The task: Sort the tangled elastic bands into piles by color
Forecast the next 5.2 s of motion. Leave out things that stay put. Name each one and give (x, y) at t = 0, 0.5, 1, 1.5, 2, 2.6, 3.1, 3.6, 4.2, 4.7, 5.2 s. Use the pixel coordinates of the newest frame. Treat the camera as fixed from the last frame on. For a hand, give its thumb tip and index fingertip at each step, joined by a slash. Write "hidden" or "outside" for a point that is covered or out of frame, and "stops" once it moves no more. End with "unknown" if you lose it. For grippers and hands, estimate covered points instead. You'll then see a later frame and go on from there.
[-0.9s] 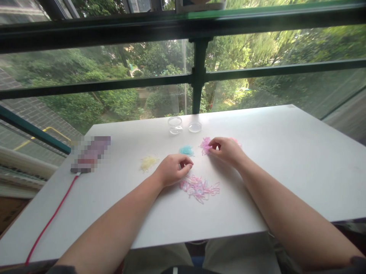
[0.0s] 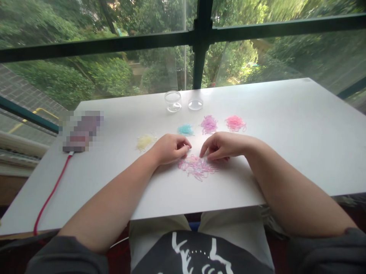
purple elastic band: hidden (202, 158) (198, 154) (197, 153) (196, 151) (195, 149) stops
left hand: (187, 149)/(190, 150) (188, 150)/(190, 151) (190, 155)/(195, 154) (193, 154)/(194, 156) (190, 153)/(189, 157) (185, 151)/(189, 150) (192, 150)/(193, 149) (189, 149)/(191, 150) stops
right hand: (211, 161)/(202, 160) (209, 157)/(203, 160) (205, 156)/(204, 156) (203, 155)/(204, 155) (204, 152)/(204, 152) (204, 149)/(203, 148) (203, 150)/(202, 150) (202, 150)/(200, 149) (200, 148)/(200, 149) (199, 149)/(198, 148) (200, 149)/(201, 149)

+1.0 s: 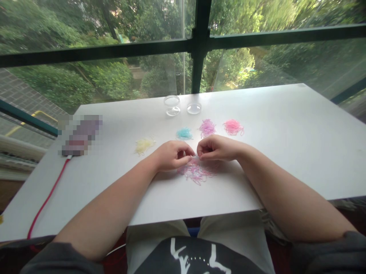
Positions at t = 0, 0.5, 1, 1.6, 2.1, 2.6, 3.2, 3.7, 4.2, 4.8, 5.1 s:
purple elastic band: (197, 158) (196, 156) (195, 155) (194, 153) (195, 152) (194, 152) stops
left hand: (189, 159)/(194, 158) (192, 157)/(192, 160) (188, 157)/(188, 160) (184, 155)/(188, 154) (191, 154)/(192, 153) (188, 153)/(190, 154) (187, 153)/(188, 155) stops
right hand: (204, 160)/(203, 160) (201, 159)/(202, 158) (203, 156)/(203, 156) (203, 153)/(202, 152) (202, 154)/(201, 154) (201, 154)/(199, 152) (199, 152)/(199, 152) (198, 152)/(197, 152) (199, 153)/(200, 153) (196, 154)/(196, 152) (197, 154)/(199, 154)

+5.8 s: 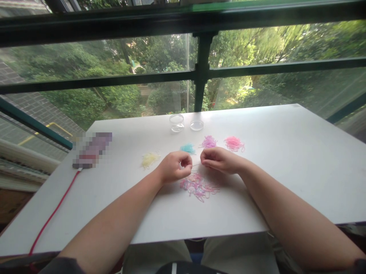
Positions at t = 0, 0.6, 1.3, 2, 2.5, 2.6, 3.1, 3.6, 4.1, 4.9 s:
purple elastic band: (197, 164) (199, 158) (196, 165) (198, 162) (213, 145) (214, 143) (212, 145) (211, 145) hidden hidden
right hand: (203, 164)/(206, 166) (205, 156)/(208, 157) (200, 167)/(201, 167) (204, 162)/(207, 165) (215, 147)/(214, 149) (217, 144)/(216, 146) (215, 145)/(214, 147) (215, 146)/(213, 148) (216, 143)/(210, 143) (209, 150)/(204, 149)

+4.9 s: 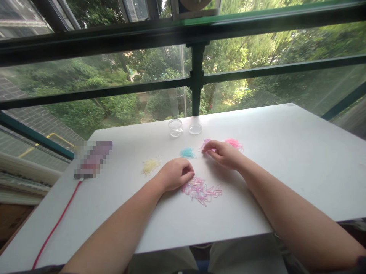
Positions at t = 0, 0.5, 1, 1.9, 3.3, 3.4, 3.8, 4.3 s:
right hand: (209, 153)/(204, 152) (209, 155)/(200, 151) (208, 150)/(205, 149) (221, 141)/(211, 134) (208, 156)/(200, 150) (207, 155)/(200, 150) (230, 137)/(220, 132) (223, 144)/(215, 140)

